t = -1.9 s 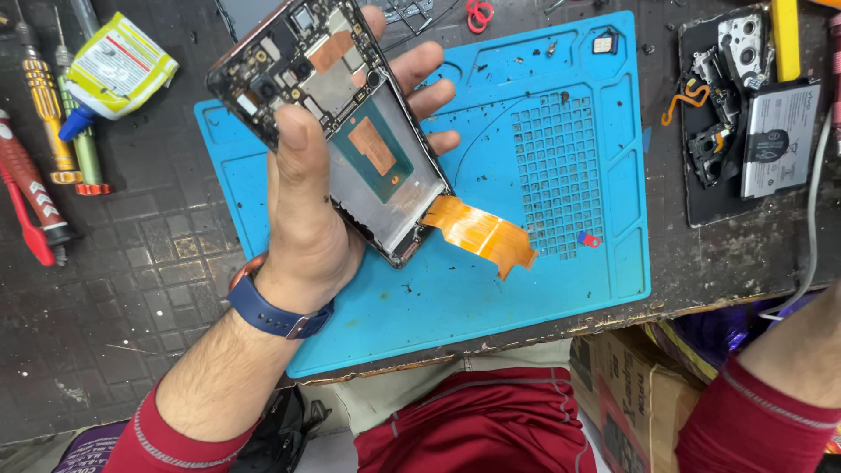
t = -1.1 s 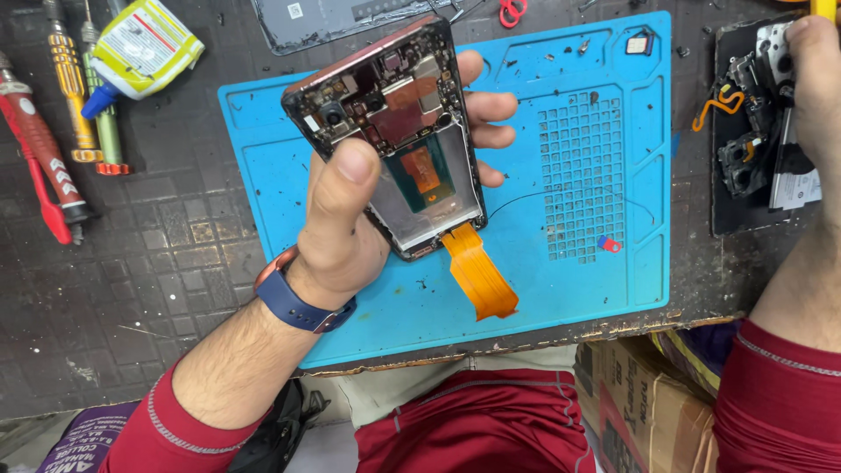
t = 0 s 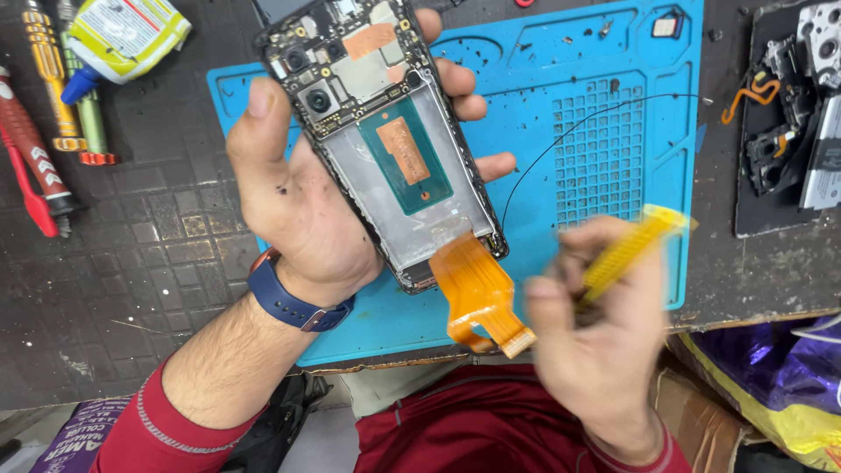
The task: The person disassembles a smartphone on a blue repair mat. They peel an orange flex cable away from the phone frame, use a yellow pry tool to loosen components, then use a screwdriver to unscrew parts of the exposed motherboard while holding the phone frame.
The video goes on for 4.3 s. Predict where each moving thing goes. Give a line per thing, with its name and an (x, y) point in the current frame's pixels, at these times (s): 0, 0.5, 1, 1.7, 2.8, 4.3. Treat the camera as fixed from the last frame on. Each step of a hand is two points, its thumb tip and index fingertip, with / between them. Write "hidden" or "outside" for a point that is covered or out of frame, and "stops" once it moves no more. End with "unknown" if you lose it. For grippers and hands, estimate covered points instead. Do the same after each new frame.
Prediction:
opened smartphone frame: (386, 138) (386, 140) (388, 143) (479, 207) (497, 209) (473, 170)
yellow utility knife: (628, 254) (561, 238) (562, 205) (660, 301) (650, 303) (622, 352)
orange flex cable with small circuit board: (478, 292) (480, 296) (487, 296) (471, 315) (469, 305) (483, 302)
left hand: (252, 103)/(411, 56) (267, 105)/(413, 52) (263, 106)/(415, 63) (322, 281)/(560, 148) (363, 319)/(563, 156) (407, 272)/(522, 99)
right hand: (548, 275)/(589, 238) (496, 247)/(515, 231) (531, 248)/(526, 236) (611, 306)/(635, 275) (579, 285)/(614, 276) (549, 317)/(553, 290)

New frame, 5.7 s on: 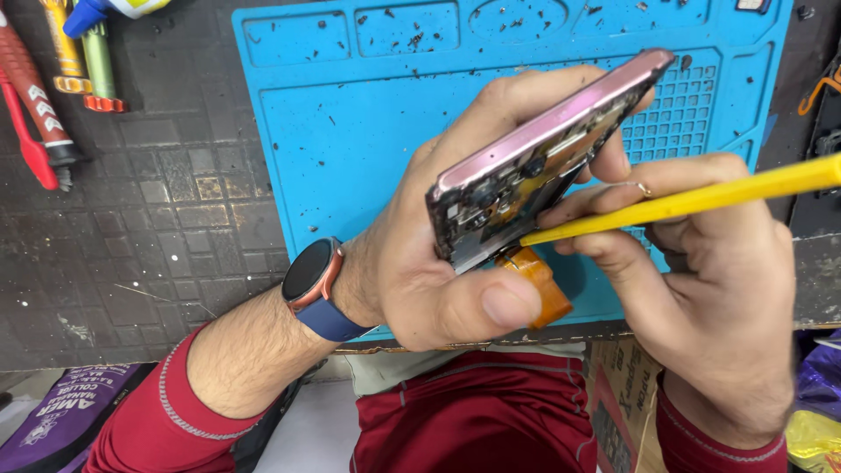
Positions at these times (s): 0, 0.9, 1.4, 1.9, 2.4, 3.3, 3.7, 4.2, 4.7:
opened smartphone frame: (532, 168) (525, 167) (451, 128) (462, 132) (468, 134) (477, 134) (465, 130) (452, 122) (451, 123)
yellow utility knife: (683, 204) (672, 202) (711, 346) (564, 297) (562, 263) (575, 221) (637, 224) (815, 310) (599, 366)
orange flex cable with small circuit board: (541, 286) (551, 316) (559, 303) (555, 308) (567, 312) (583, 288) (576, 292) (517, 302) (520, 298)
left hand: (521, 277)/(588, 87) (539, 254)/(582, 90) (423, 138)/(508, 38) (430, 142)/(507, 42) (468, 144)/(525, 60) (465, 57)/(537, 88) (439, 37)/(529, 59) (379, 26)/(500, 39) (393, 57)/(501, 41)
right hand: (592, 231)/(624, 201) (581, 236)/(603, 197) (622, 266)/(648, 221) (543, 267)/(532, 229) (532, 276)/(535, 231) (531, 258)/(530, 217) (575, 224)/(555, 188) (650, 271)/(749, 215) (544, 285)/(558, 266)

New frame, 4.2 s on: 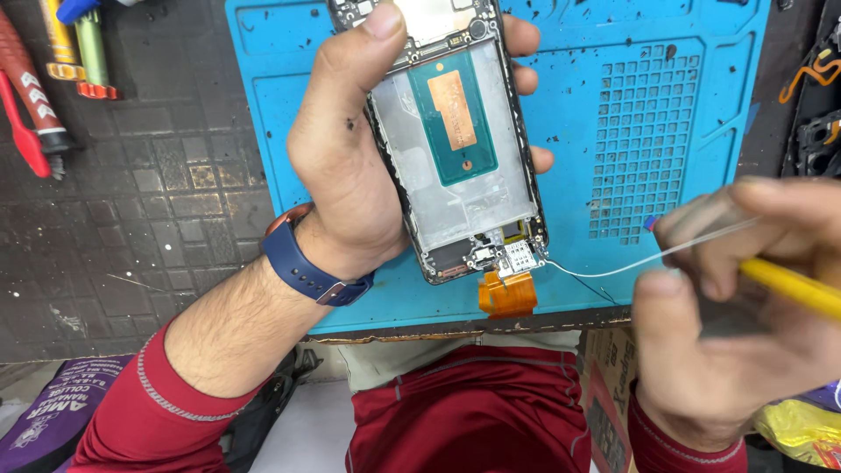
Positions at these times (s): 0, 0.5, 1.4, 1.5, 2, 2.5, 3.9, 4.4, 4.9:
opened smartphone frame: (444, 112) (443, 112) (447, 115) (458, 113) (528, 134) (509, 162) (492, 183) stops
yellow utility knife: (795, 286) (589, 349) (789, 249) (797, 233) (806, 189) (828, 169) (621, 140) (626, 129) (626, 129)
orange flex cable with small circuit board: (509, 289) (513, 288) (715, 281) (695, 241) (797, 231) (775, 184) (452, 84) outside (365, 23)
left hand: (371, 15)/(491, 30) (385, 45)/(492, 32) (418, 55)/(503, 21) (444, 72)/(502, 5) (504, 108)/(534, 70) (498, 127)/(539, 69) (442, 33)/outside (437, 6)/outside (451, 14)/outside
right hand: (639, 259)/(733, 201) (537, 276)/(549, 255) (658, 251)/(692, 255) (681, 238)/(707, 238) (698, 201)/(695, 182) (695, 185)/(696, 175) (659, 177)/(665, 130) (404, 243)/(395, 205) (400, 227)/(402, 209)

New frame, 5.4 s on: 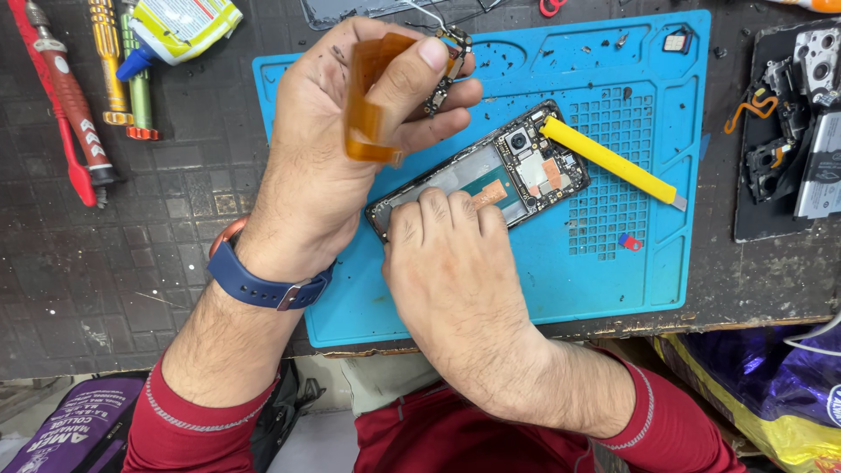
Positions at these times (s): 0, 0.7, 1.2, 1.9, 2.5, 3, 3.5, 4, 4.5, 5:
orange flex cable with small circuit board: (378, 85) (407, 80) (414, 100) (404, 103) (404, 100) (406, 106) (419, 100) (422, 84) (434, 108) (455, 140)
small black rubber gasket: hidden (519, 135) (513, 139) (522, 152) (522, 144) (522, 151) (525, 176) (578, 157) (516, 147) (498, 158)
left hand: (428, 54)/(432, 52) (495, 131)/(467, 71) (495, 150)/(475, 95) (492, 152)/(476, 113) (495, 139)/(466, 117) (500, 151)/(461, 114) (507, 167)/(477, 114) (474, 133)/(472, 80) (469, 134)/(450, 61) (484, 150)/(456, 73)
right hand: (401, 246)/(414, 232) (534, 131)/(577, 85) (534, 141)/(604, 102) (521, 149)/(540, 134) (531, 138)/(546, 128) (517, 160)/(532, 122) (520, 172)/(538, 139) (554, 160)/(592, 144) (530, 153)/(533, 136) (518, 165)/(519, 148)

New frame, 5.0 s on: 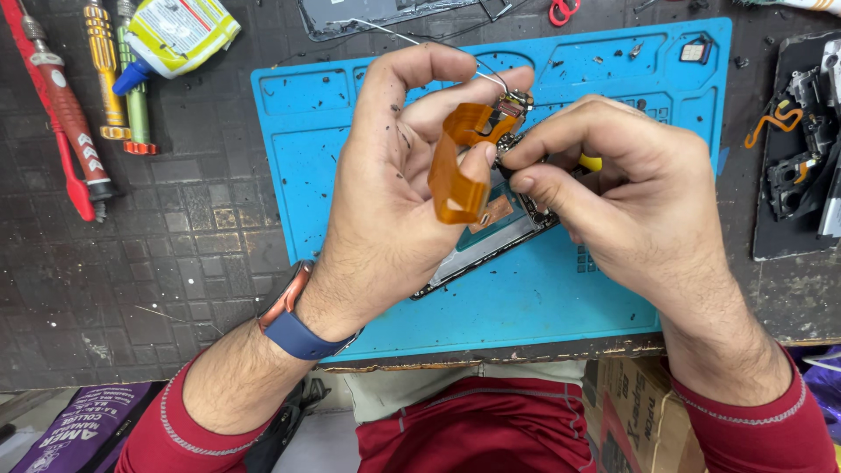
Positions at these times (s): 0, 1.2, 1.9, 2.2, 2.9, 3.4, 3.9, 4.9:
orange flex cable with small circuit board: (460, 151) (443, 132) (465, 105) (538, 113) (554, 103) (497, 150) (495, 151) (486, 153)
left hand: (490, 161)/(462, 82) (488, 148)/(468, 79) (487, 154)/(492, 101) (461, 128)/(480, 130) (521, 203)/(482, 120) (521, 194)/(499, 124) (512, 186)/(492, 177) (506, 230)/(462, 113)
right hand: (526, 176)/(526, 158) (520, 154)/(537, 148) (519, 173)/(541, 167) (546, 168)/(581, 156) (622, 136)/(634, 122) (568, 169)/(554, 143) (543, 191)/(543, 152) (532, 200)/(543, 167)

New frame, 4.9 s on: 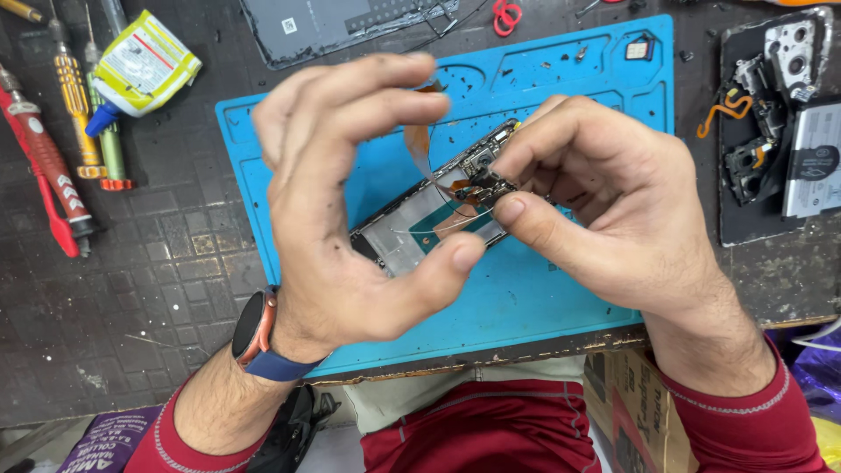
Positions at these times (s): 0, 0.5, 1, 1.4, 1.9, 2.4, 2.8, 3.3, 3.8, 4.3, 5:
opened smartphone frame: (453, 208) (453, 208) (453, 208) (453, 208) (453, 208) (453, 208) (459, 210) (462, 223) (470, 168) (439, 142) (454, 158)
yellow utility knife: (586, 171) (586, 171) (586, 171) (586, 171) (586, 171) (630, 149) (660, 81) outside outside (627, 22) (549, 49)
orange flex cable with small circuit board: (440, 164) (773, 128) outside (837, 105) (827, 117) stops
left hand: (473, 236)/(419, 126) (391, 207)/(347, 121) (385, 183)/(354, 116) (391, 177)/(362, 122) (426, 149)/(399, 139) (455, 179)/(440, 170) (470, 268)/(442, 152) (470, 268)/(432, 188) (484, 197)/(439, 137) (462, 167)/(431, 101) (481, 180)/(451, 99)
right hand: (502, 204)/(510, 171) (720, 166)/(740, 143) outside/(835, 159) (807, 203)/(812, 180) (620, 232)/(657, 198) (670, 200)/(672, 209) outside/(670, 39) (736, 11)/(683, 44) outside/(674, 48) (555, 113)/(608, 107) (522, 181)/(582, 159)

